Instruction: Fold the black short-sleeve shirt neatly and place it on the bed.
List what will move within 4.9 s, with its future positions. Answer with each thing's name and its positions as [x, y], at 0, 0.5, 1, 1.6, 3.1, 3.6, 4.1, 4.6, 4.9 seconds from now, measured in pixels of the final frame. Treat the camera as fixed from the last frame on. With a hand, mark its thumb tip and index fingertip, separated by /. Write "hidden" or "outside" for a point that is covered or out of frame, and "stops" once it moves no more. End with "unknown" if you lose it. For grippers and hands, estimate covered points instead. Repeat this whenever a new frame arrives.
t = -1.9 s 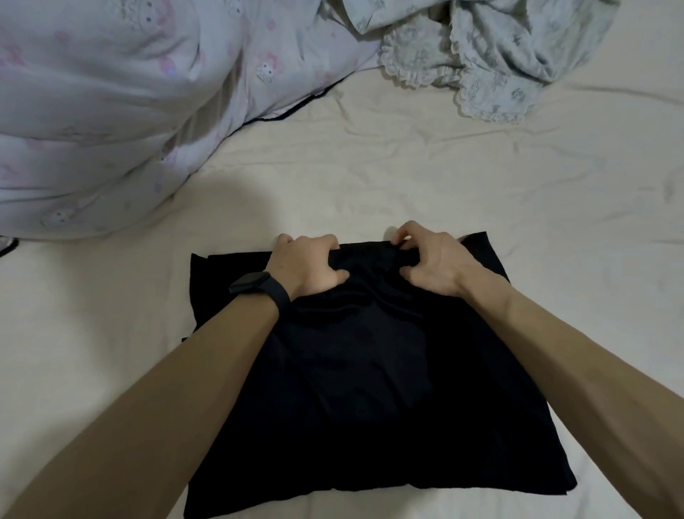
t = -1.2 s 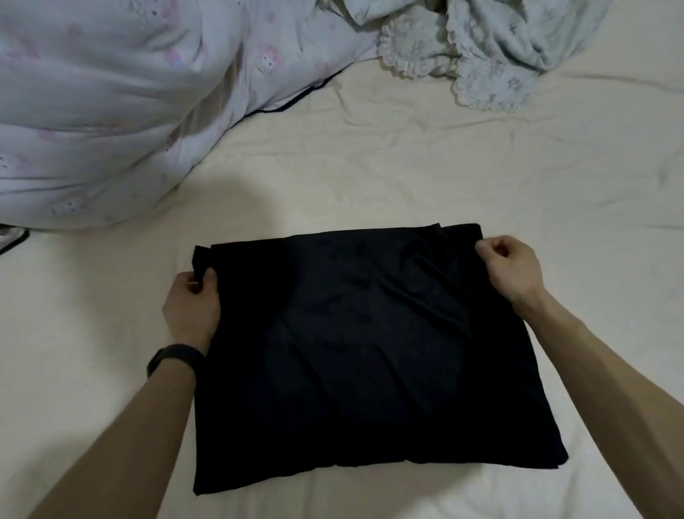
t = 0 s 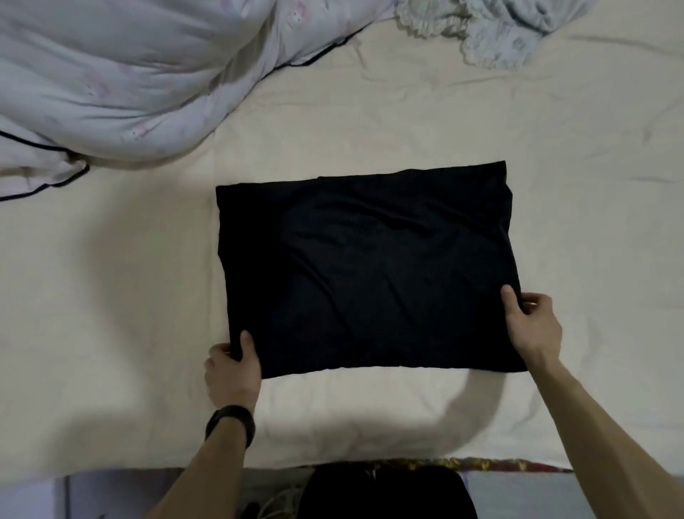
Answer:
black short-sleeve shirt: [369, 273] [371, 280] [374, 285] [375, 284] [363, 273] [366, 271] [366, 277] stops
left hand: [243, 334]/[234, 351] [219, 367]/[219, 376] [245, 251]/[219, 253] [229, 182]/[225, 188] [276, 340]/[264, 311] [240, 372]/[242, 383] [269, 356]/[229, 360] [485, 368]/[483, 327] [499, 371]/[505, 330]
right hand: [507, 287]/[517, 299] [538, 334]/[534, 342] [495, 237]/[518, 238] [517, 164]/[519, 173] [447, 330]/[460, 299] [513, 347]/[518, 360] [518, 343]/[536, 344] [487, 247]/[490, 218] [565, 289]/[575, 258]

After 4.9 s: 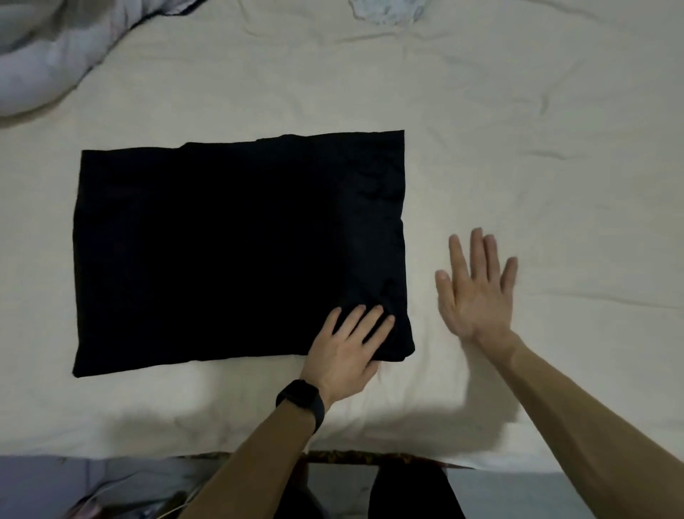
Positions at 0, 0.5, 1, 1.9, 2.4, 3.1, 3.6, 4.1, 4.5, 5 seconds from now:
black short-sleeve shirt: [242, 250] [245, 249] [243, 250] [219, 247] [201, 253] [186, 257] [185, 254] [165, 257] [180, 256] [199, 333]
left hand: [375, 359]/[382, 315] [390, 338]/[385, 332] [334, 314]/[335, 311] [261, 326]/[266, 320] [105, 333]/[114, 333] [73, 351]/[80, 360] [67, 352]/[73, 361] [73, 338]/[76, 348] [88, 350]/[96, 343] [121, 441]/[123, 429]
right hand: [448, 271]/[462, 239] [449, 300]/[464, 267] [407, 252]/[412, 258] [356, 216]/[359, 208] [158, 201]/[168, 169] [86, 192]/[127, 178] [66, 181]/[83, 177] [191, 320]/[227, 313] [222, 336]/[223, 344] [248, 431]/[250, 442]

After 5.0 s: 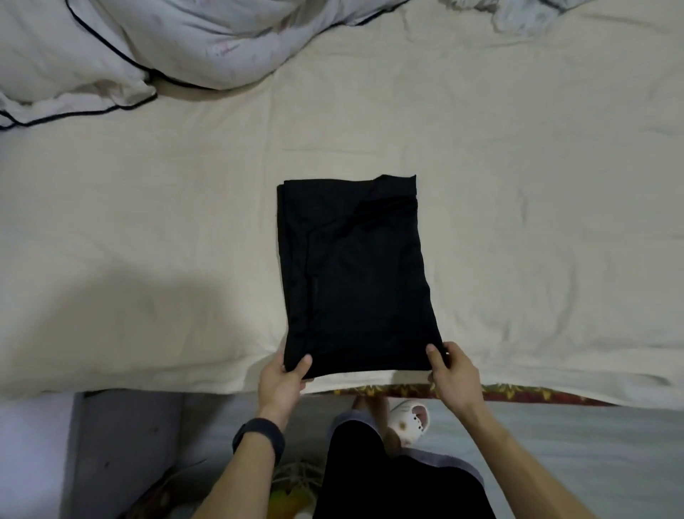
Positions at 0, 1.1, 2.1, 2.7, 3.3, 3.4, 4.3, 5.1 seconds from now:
black short-sleeve shirt: [356, 276] [353, 298] [351, 291] [356, 300] [354, 315] [353, 321] [348, 303] [353, 282]
left hand: [308, 357]/[305, 349] [285, 224]/[281, 224] [283, 248]/[272, 256] [308, 378]/[305, 375] [296, 389]/[299, 384] [289, 394]/[292, 390] [299, 291]/[302, 293] [295, 231]/[291, 255]
right hand: [430, 344]/[429, 357] [413, 208]/[408, 216] [413, 254]/[422, 260] [411, 383]/[413, 382] [421, 390]/[420, 400] [422, 396]/[422, 408] [413, 304]/[414, 305] [423, 247]/[424, 263]

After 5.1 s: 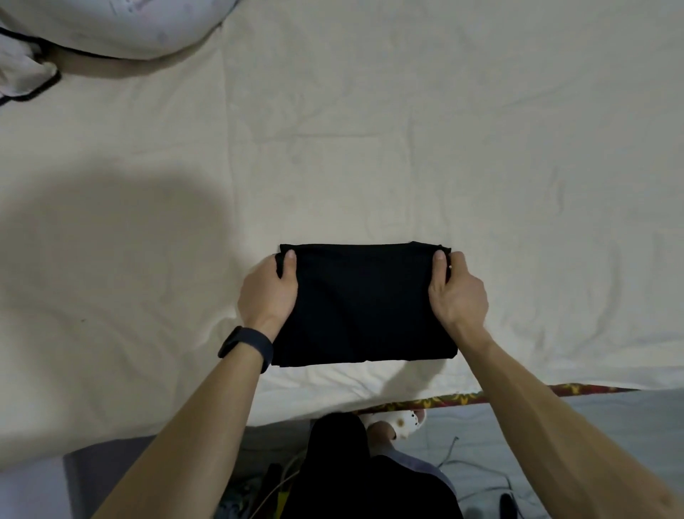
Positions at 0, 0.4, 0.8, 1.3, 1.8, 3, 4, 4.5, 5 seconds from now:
left hand: [286, 250]/[285, 278] [290, 250]/[290, 254] [306, 264]/[294, 242] [317, 287]/[300, 251] [295, 278]/[256, 259] [293, 263]/[297, 258] unknown
right hand: [444, 254]/[444, 268] [440, 254]/[443, 264] [436, 261]/[450, 254] [407, 280]/[425, 246] [436, 272]/[462, 257] [430, 258]/[430, 253] unknown

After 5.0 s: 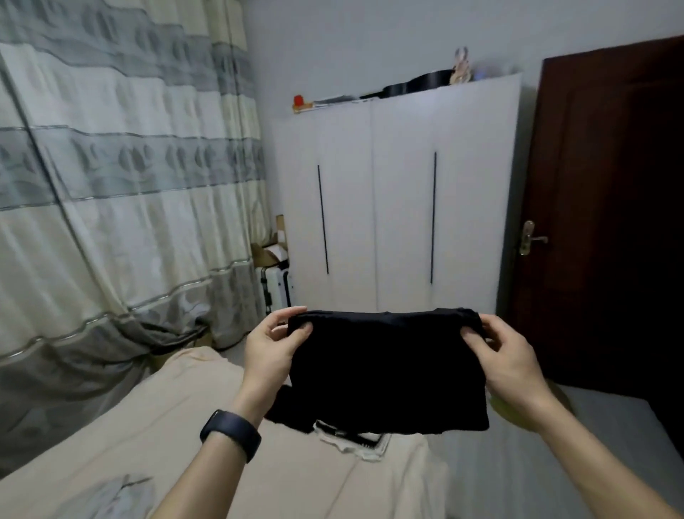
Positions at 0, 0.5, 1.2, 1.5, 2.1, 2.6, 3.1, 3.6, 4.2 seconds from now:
black short-sleeve shirt: [388, 371] [481, 293] [478, 256] [458, 252] [415, 257] [363, 280] [324, 306] [308, 338] [291, 388]
left hand: [309, 328]/[306, 312] [422, 263]/[417, 253] [439, 238]/[438, 232] [427, 239]/[425, 234] [389, 257]/[387, 252] [347, 288]/[343, 286] [325, 320]/[322, 319] [323, 351]/[321, 349] [304, 404]/[299, 407]
right hand: [464, 328]/[458, 321] [539, 264]/[538, 259] [514, 235]/[512, 232] [485, 236]/[484, 232] [421, 244]/[421, 240] [360, 267]/[358, 265] [310, 297]/[309, 294] [288, 332]/[284, 330] [263, 388]/[261, 390]

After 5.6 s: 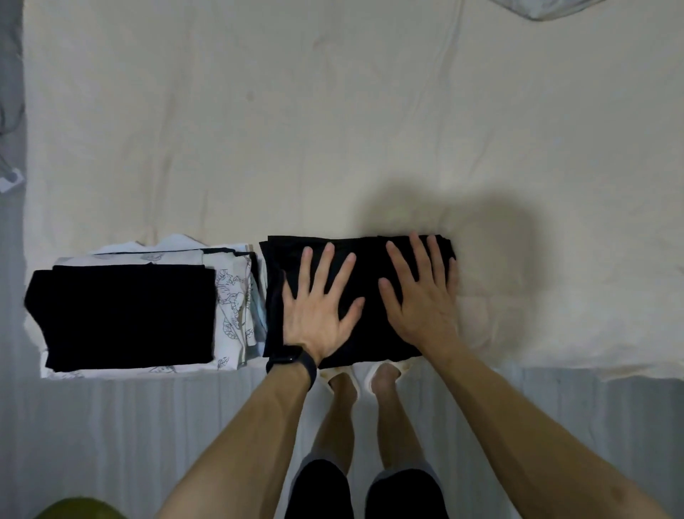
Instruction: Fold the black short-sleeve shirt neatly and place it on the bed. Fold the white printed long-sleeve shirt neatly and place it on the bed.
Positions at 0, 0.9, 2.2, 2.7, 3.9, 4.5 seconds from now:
left hand: [359, 297]/[346, 253] [319, 367]/[341, 269] [345, 299]/[329, 248] [346, 279]/[334, 234] [270, 293]/[279, 218] unknown
right hand: [386, 280]/[395, 244] [371, 338]/[404, 263] [390, 304]/[407, 249] [389, 276]/[408, 233] [498, 332]/[507, 258] unknown

